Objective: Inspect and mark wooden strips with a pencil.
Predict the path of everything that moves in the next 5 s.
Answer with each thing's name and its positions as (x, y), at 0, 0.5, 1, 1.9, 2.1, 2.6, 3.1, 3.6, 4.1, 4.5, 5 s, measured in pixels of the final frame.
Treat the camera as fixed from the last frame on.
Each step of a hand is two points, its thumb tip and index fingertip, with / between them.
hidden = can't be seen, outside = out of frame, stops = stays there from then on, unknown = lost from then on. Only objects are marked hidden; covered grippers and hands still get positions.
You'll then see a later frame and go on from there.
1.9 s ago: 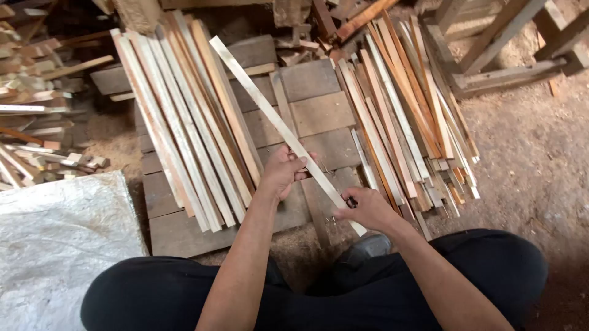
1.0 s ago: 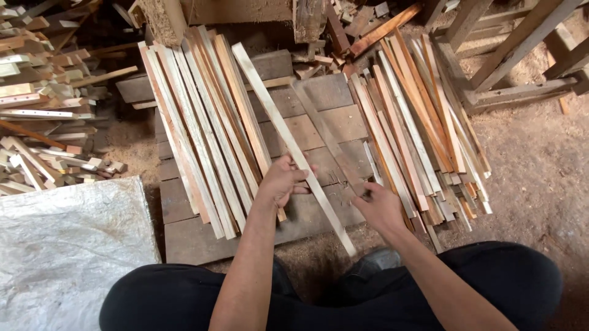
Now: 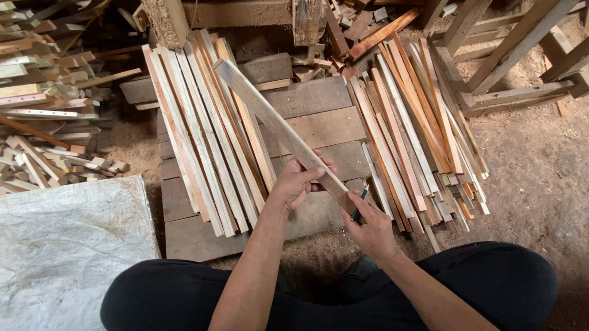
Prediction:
pale cream wooden strip: (292, 134) (276, 121) (267, 114) (271, 103) (258, 99) (246, 98) (268, 96) (242, 102) (276, 107) (305, 113) (305, 115)
gray-brown wooden template strip: (286, 138) (271, 127) (263, 120) (266, 110) (252, 106) (240, 106) (262, 105) (238, 108) (274, 112) (302, 116) (303, 116)
dark green pencil: (361, 200) (363, 204) (367, 188) (360, 175) (361, 180) (381, 179) (360, 171) (397, 155) (397, 155) hidden hidden
left hand: (325, 171)/(318, 153) (312, 159)/(306, 141) (321, 164)/(317, 148) (340, 178)/(334, 159) (326, 168)/(320, 147) (324, 161)/(317, 143) (342, 178)/(338, 157) (312, 150)/(305, 133) (336, 167)/(329, 152) (349, 177)/(344, 163) (348, 175)/(343, 162)
right hand: (345, 210)/(350, 192) (343, 204)/(348, 195) (341, 203)/(357, 176) (356, 168)/(343, 162) (354, 174)/(347, 169) (375, 172)/(364, 168) (349, 163)/(338, 164) (396, 184)/(386, 194) (397, 165)/(396, 168) (368, 170)/(376, 172) (377, 175)/(371, 176)

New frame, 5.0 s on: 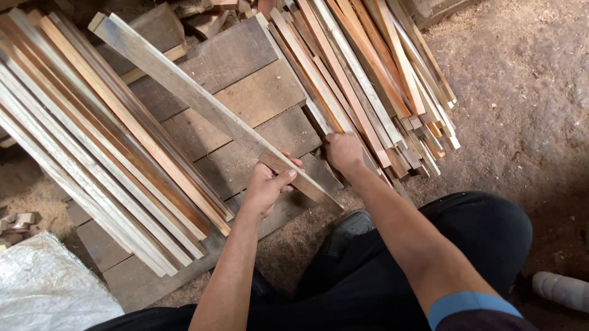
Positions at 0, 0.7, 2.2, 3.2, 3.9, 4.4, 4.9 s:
pale cream wooden strip: (227, 112) (246, 113) (124, 161) (243, 145) (159, 172) (271, 158) (296, 181)
gray-brown wooden template strip: (222, 119) (239, 118) (125, 169) (237, 160) (158, 184) (270, 178) (288, 192)
dark green pencil: hidden hidden (373, 192) (301, 200) (321, 201) (318, 217) (291, 239)
left hand: (296, 172)/(288, 156) (300, 174)/(295, 157) (236, 184)/(222, 162) (302, 207)/(295, 195) (239, 198)/(226, 173) (314, 220)/(309, 199) (324, 224)/(324, 205)
right hand: (336, 146)/(330, 148) (336, 153)/(336, 156) (359, 184)/(351, 178) (281, 180)/(263, 180) (306, 191)/(294, 189) (292, 187)/(266, 181) (269, 210)/(243, 208)

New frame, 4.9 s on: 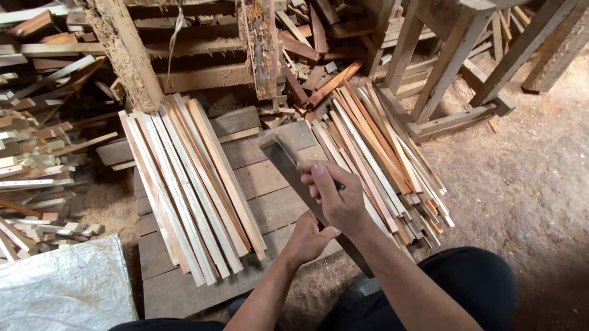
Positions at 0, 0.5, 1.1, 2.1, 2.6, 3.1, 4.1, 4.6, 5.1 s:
pale cream wooden strip: (319, 195) (319, 193) (280, 175) (307, 201) (306, 204) (271, 174) (202, 157) (205, 162) (205, 162)
gray-brown wooden template strip: (313, 202) (312, 202) (274, 183) (300, 203) (272, 190) stops
dark green pencil: (327, 179) (334, 178) (333, 193) hidden hidden (292, 228) (259, 214) hidden hidden
left hand: (338, 230)/(339, 217) (340, 226)/(339, 213) (322, 208)/(318, 190) (307, 216)/(301, 214) (287, 207)/(281, 202) (277, 204)/(270, 198) (235, 199)/(231, 195) (337, 214)/(329, 202) (350, 213)/(343, 204)
right hand: (316, 163)/(298, 167) (320, 160)/(305, 167) (319, 183)/(311, 200) (319, 224)/(317, 232) (319, 227)/(321, 229) (279, 235)/(283, 219) (253, 215)/(252, 213) (363, 208)/(366, 206) (377, 222)/(383, 218)

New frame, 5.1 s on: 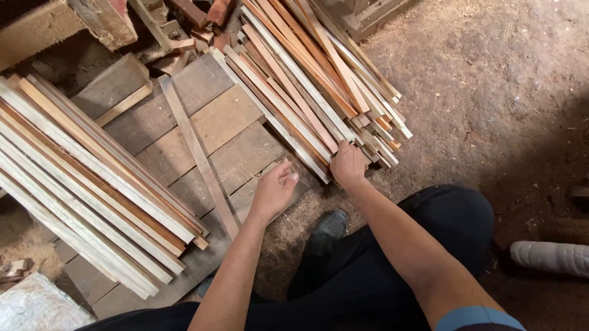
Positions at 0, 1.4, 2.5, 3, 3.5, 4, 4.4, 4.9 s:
gray-brown wooden template strip: (200, 158) (200, 158) (200, 158) (200, 158) (212, 167) (219, 140) (207, 138) (175, 155)
dark green pencil: hidden (292, 211) hidden hidden hidden (282, 230) (290, 219) (284, 239)
salmon-orange wooden strip: hidden (197, 136) (190, 172) (34, 191) outside (97, 185) (151, 181) (152, 169)
left hand: (296, 178)/(288, 164) (236, 190)/(217, 158) (240, 194)/(224, 159) (171, 190)/(160, 176) (111, 233)/(77, 215) (180, 208)/(158, 187) (213, 211)/(205, 188) (229, 214)/(222, 188)
right hand: (338, 158)/(343, 152) (282, 224)/(279, 216) (301, 149)/(299, 156) (274, 163)/(279, 174) (226, 240)/(248, 228) (259, 236)/(277, 210) (274, 226)/(282, 198) (269, 241)/(266, 219)

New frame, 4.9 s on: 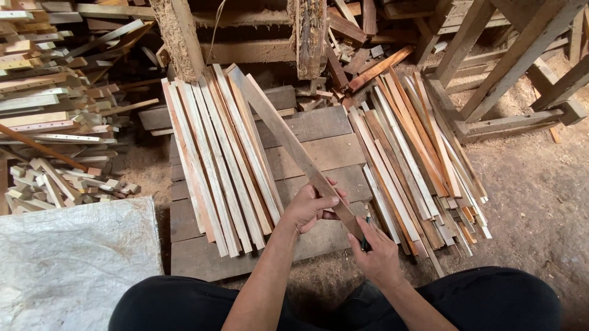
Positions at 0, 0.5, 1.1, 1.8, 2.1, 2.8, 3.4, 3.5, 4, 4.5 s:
gray-brown wooden template strip: (296, 154) (293, 157) (288, 138) (275, 128) (270, 126) (288, 122) (278, 124) (292, 132) (294, 139) (277, 132)
dark green pencil: (365, 241) (367, 237) (358, 216) (381, 204) (373, 204) (369, 187) (369, 208) (370, 213) (373, 191) (383, 212)
salmon-orange wooden strip: (301, 147) (300, 155) (291, 132) (273, 119) (268, 117) (287, 113) (276, 116) (291, 124) (297, 129) (280, 121)
left hand: (336, 200)/(333, 183) (329, 194)/(325, 178) (331, 190)/(326, 169) (334, 182)/(330, 165) (334, 181)/(328, 163) (352, 203)/(349, 185) (349, 193)/(345, 173) (344, 193)/(342, 174) (346, 202)/(345, 186) (328, 184)/(326, 168)
right hand: (351, 238)/(358, 218) (353, 242)/(359, 223) (338, 210)/(340, 207) (377, 192)/(363, 184) (366, 193)/(353, 192) (355, 173)/(341, 174) (351, 211)/(358, 196) (348, 215)/(354, 203) (371, 181)/(351, 174) (378, 200)/(363, 213)

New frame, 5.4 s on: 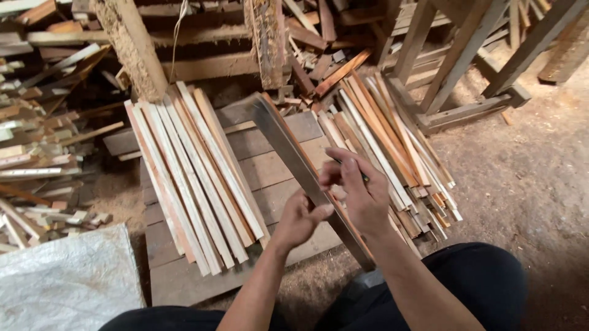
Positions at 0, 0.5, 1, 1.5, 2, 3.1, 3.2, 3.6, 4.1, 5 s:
gray-brown wooden template strip: (310, 184) (322, 200) (327, 192) (331, 198) (275, 170) (286, 204) (286, 205) (280, 197) stops
dark green pencil: (352, 169) (329, 168) (341, 145) (356, 150) hidden hidden hidden hidden (280, 227) (244, 207)
salmon-orange wooden strip: (318, 177) (331, 194) (338, 190) (342, 195) (281, 161) (317, 203) (318, 204) (304, 201) (237, 179) (211, 157)
left hand: (335, 206)/(329, 191) (336, 212)/(334, 196) (341, 217)/(340, 206) (350, 227)/(349, 217) (307, 195)/(301, 178) (293, 210)/(287, 209) (288, 210)/(281, 215) (305, 205)/(302, 206) (251, 196)/(243, 190) (220, 194)/(218, 195)
right hand: (347, 158)/(328, 148) (318, 152)/(302, 160) (331, 124)/(309, 133) (349, 122)/(321, 135) (342, 192)/(331, 208) (329, 219)/(328, 225) (328, 219)/(326, 224) (321, 224)/(322, 221) (267, 237)/(271, 226) (243, 216)/(236, 205)

